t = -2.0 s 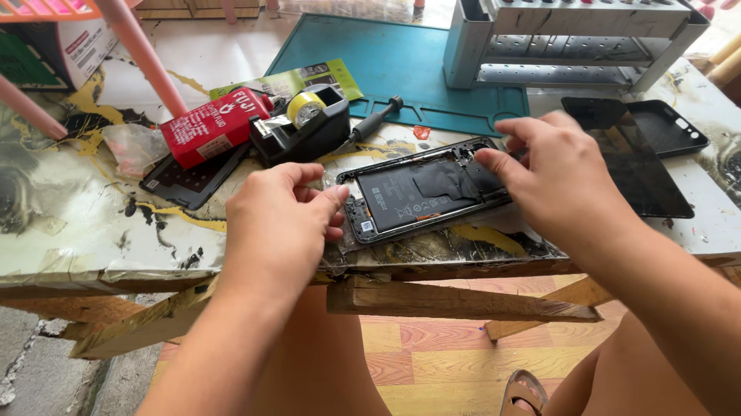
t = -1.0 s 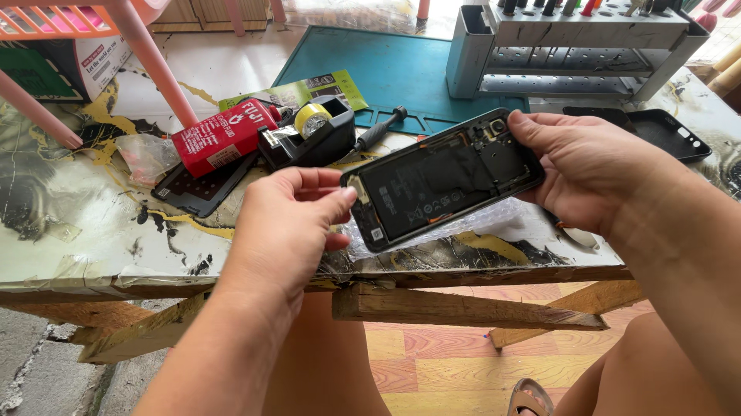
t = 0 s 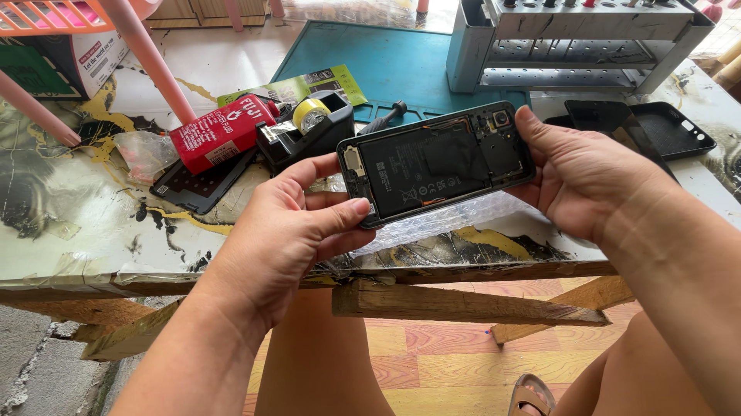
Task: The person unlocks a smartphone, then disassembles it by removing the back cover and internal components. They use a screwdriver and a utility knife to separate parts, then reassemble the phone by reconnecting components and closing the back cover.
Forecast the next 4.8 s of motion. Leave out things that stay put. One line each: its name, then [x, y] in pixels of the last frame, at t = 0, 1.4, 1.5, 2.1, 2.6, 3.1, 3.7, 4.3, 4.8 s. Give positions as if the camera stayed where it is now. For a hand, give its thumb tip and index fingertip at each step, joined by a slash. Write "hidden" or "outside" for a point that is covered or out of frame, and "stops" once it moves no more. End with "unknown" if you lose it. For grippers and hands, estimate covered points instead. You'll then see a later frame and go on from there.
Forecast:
green-edged smartphone: [437, 163] [438, 162] [437, 163] [446, 164] [442, 162] [443, 161] [437, 162] [421, 171] [422, 178]
left hand: [365, 202]/[362, 160] [446, 160]/[427, 146] [453, 162]/[426, 152] [454, 157]/[427, 157] [442, 165]/[430, 152] [436, 167]/[426, 151] [427, 160]/[424, 146] [367, 195]/[359, 159] [371, 200]/[363, 173]
right hand: [525, 107]/[507, 127] [501, 143]/[491, 131] [502, 146]/[493, 132] [502, 142]/[494, 131] [475, 140]/[471, 140] [472, 146]/[463, 141] [452, 163]/[456, 146] [450, 178]/[457, 154] [442, 180]/[459, 155]

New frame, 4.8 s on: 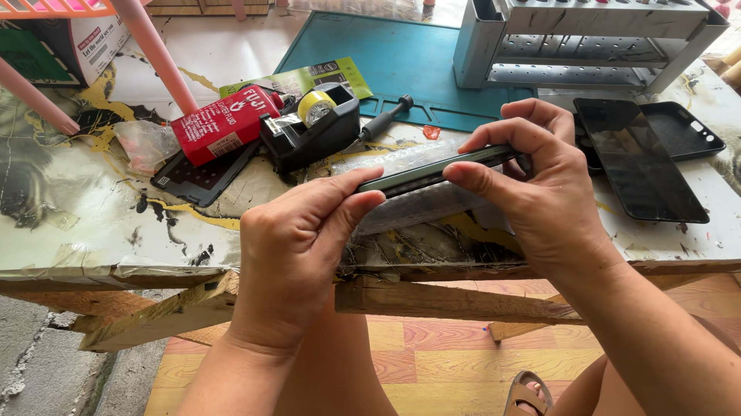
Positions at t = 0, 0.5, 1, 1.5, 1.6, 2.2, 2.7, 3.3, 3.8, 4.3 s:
green-edged smartphone: [428, 174] [429, 168] [435, 167] [435, 172] [437, 172] [461, 154] [462, 150] [428, 164] [429, 164] [426, 170]
gray precision screwdriver: [377, 125] [377, 125] [377, 125] [401, 119] [405, 118] [442, 91] [434, 101] [292, 89] [345, 169] [345, 169]
left hand: [377, 196]/[370, 169] [375, 185]/[367, 164] [368, 175]/[374, 169] [400, 140]/[404, 86] [391, 141]/[405, 89] [486, 95]/[442, 79] [474, 110]/[429, 94] [335, 101]/[311, 105] [351, 130]/[347, 134] [354, 160]/[356, 162]
right hand: [449, 177]/[466, 152] [489, 152]/[472, 144] [484, 163]/[472, 147] [463, 175]/[472, 155] [465, 175]/[472, 155] [459, 165]/[465, 144] [457, 164]/[461, 140] [456, 164]/[462, 149] [460, 165]/[463, 151] [461, 172]/[467, 157]

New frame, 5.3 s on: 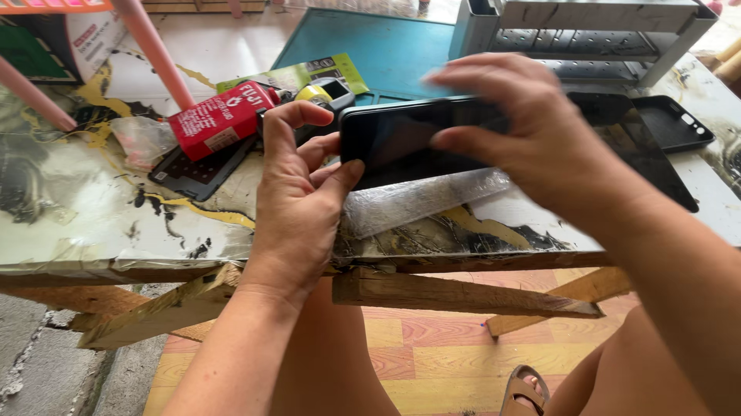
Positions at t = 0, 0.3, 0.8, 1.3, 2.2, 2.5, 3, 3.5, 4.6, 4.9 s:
green-edged smartphone: [424, 139] [414, 160] [410, 161] [452, 140] [467, 136] [475, 141] [472, 147] [490, 142] [453, 135] [457, 134]
left hand: [362, 159]/[331, 119] [367, 167]/[359, 135] [357, 145]/[353, 137] [424, 127]/[408, 100] [460, 108]/[450, 104] [456, 106]/[457, 109] [478, 121]/[476, 114] [499, 108]/[493, 116] [471, 183]/[439, 98] [481, 174]/[449, 142]
right hand: [442, 141]/[438, 79] [393, 144]/[389, 125] [389, 142]/[390, 131] [476, 124]/[464, 112] [495, 119]/[489, 104] [498, 123]/[492, 107] [546, 124]/[530, 107] [543, 124]/[532, 109] [565, 93]/[533, 120] [561, 112]/[556, 147]

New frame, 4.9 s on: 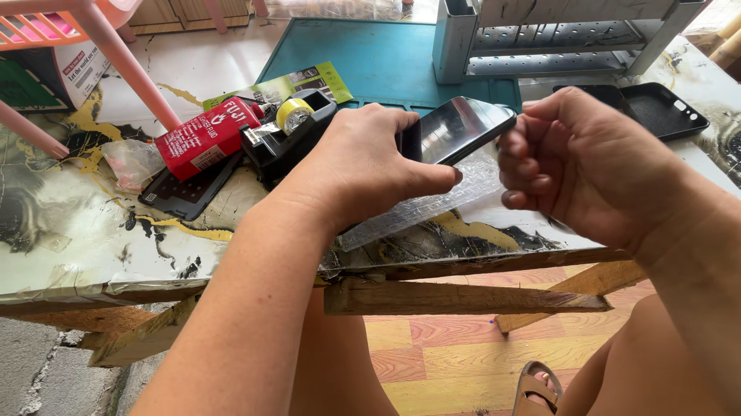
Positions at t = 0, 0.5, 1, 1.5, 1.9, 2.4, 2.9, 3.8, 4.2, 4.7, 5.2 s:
green-edged smartphone: [428, 141] [452, 142] [445, 140] [431, 133] [451, 174] [470, 184] [459, 172] [471, 168] [473, 169] [471, 168] [477, 177]
clear bubble wrap sheet: [423, 207] [423, 207] [423, 207] [412, 216] [453, 220] stops
left hand: [452, 181]/[423, 149] [471, 180]/[424, 179] [472, 177]/[430, 169] [449, 173]/[434, 149] [479, 214]/[444, 170] [488, 253]/[453, 97] [483, 217]/[434, 76] [455, 138]/[439, 150] [459, 140]/[442, 149] [461, 140]/[443, 148] [460, 153]/[445, 162]
right hand: [531, 110]/[528, 146] [536, 99]/[571, 134] [553, 60]/[541, 124] [470, 214]/[454, 196] [542, 172]/[495, 189] [532, 183]/[511, 193] [549, 160]/[527, 163] [506, 154]/[500, 139] [508, 140]/[495, 138] [508, 141]/[502, 134] [501, 147]/[505, 142]

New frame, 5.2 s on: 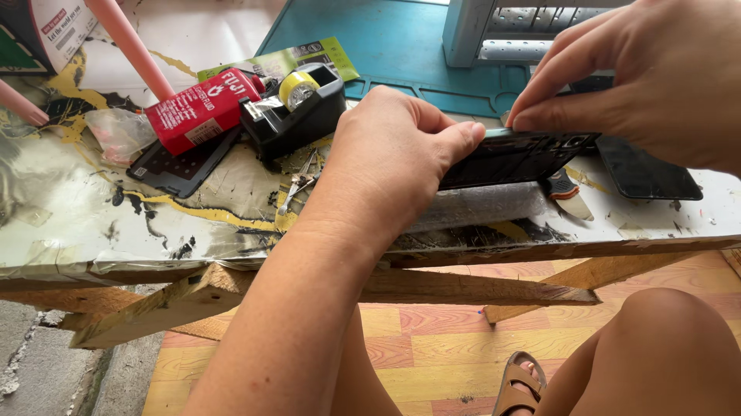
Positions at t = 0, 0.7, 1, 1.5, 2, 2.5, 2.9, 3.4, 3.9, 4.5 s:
green-edged smartphone: [492, 158] [479, 153] [484, 158] [485, 156] [499, 148] [502, 149] [467, 129] [525, 137] [508, 140] [509, 138]
left hand: [479, 131]/[460, 141] [466, 128]/[451, 132] [475, 123]/[464, 129] [484, 126]/[478, 121] [501, 131]/[483, 138] [503, 131]/[482, 136] [439, 103]/[437, 100] [518, 78]/[528, 107] [507, 95]/[503, 132] [503, 93]/[504, 115]
right hand: [519, 128]/[522, 123] [538, 110]/[516, 115] [518, 125]/[510, 131] [530, 128]/[507, 130] [525, 143]/[519, 129] [525, 136]/[520, 133] [523, 128]/[611, 40] [557, 81]/[499, 113] [530, 107]/[486, 136] [529, 110]/[486, 135]

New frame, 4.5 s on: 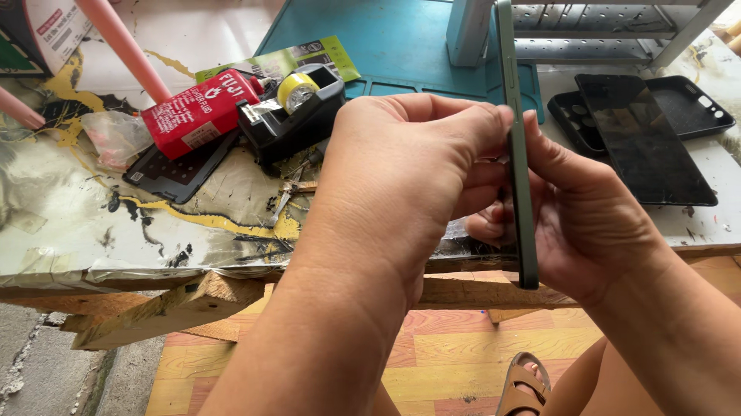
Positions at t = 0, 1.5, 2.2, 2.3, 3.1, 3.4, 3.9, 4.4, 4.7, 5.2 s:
green-edged smartphone: [516, 144] [412, 101] [410, 129] [412, 126] [416, 141] [417, 139] [427, 142] [431, 139] [442, 134] [450, 137]
left hand: [509, 99]/[511, 122] [464, 71]/[460, 97] [468, 120]/[418, 122] [471, 121]/[422, 125] [477, 138]/[411, 129] [483, 145]/[418, 132] [492, 142]/[423, 116] [464, 135]/[434, 127] [438, 125]/[435, 121] [460, 125]/[447, 112]
right hand: [537, 114]/[492, 140] [540, 133]/[477, 125] [514, 200]/[478, 173] [519, 199]/[485, 174] [512, 207]/[491, 189] [514, 208]/[494, 191] [519, 207]/[509, 201] [498, 194]/[478, 166] [501, 166]/[495, 151] [504, 142]/[483, 120]

